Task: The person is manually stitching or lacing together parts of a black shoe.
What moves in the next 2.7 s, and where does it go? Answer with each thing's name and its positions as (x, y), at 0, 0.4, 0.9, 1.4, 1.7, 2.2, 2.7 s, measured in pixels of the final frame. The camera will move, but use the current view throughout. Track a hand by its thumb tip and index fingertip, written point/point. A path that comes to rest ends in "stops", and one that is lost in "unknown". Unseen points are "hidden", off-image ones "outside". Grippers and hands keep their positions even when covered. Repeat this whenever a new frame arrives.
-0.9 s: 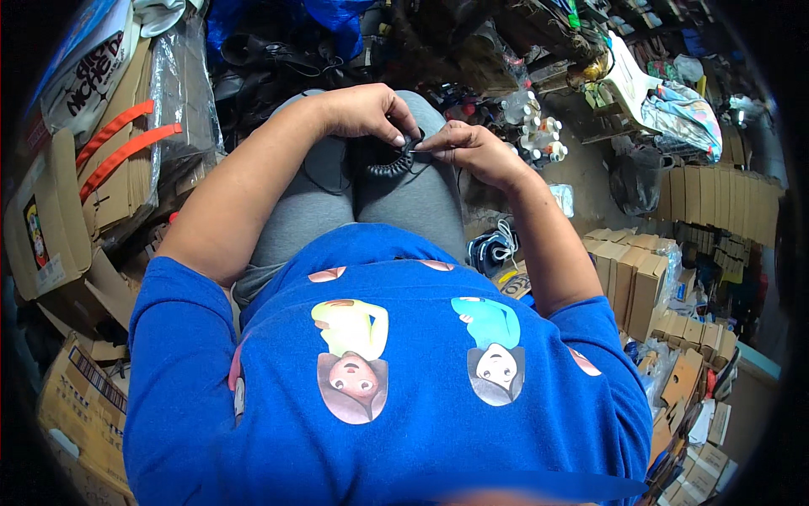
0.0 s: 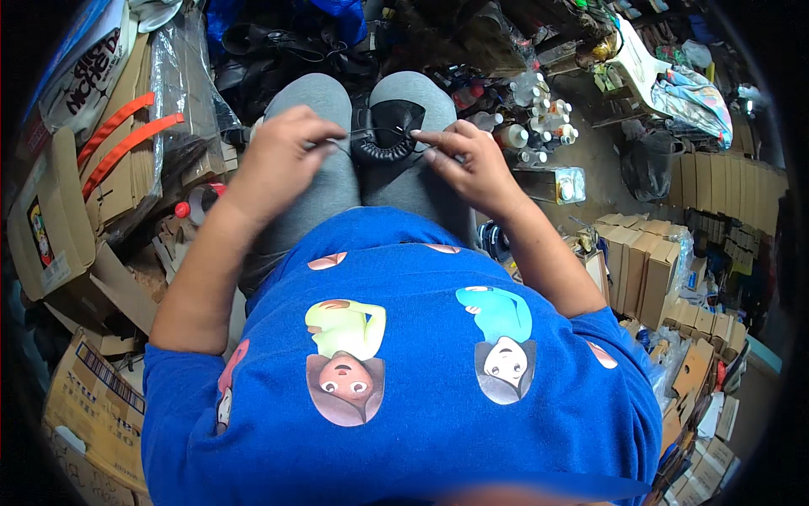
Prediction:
black stitching cord with needle: (358, 133) (366, 134) (394, 131) stops
left hand: (311, 146)/(334, 133) (351, 143)/(358, 133) (357, 136)/(377, 125) (360, 135)/(376, 126) (361, 136)/(376, 127) (369, 132)/(386, 126) (373, 139)/(380, 122)
right hand: (436, 156)/(419, 137) (441, 151)/(422, 135) (442, 141)/(419, 130) (441, 140)/(419, 129) (439, 141)/(418, 130) (435, 143)/(415, 130) (426, 144)/(412, 128)

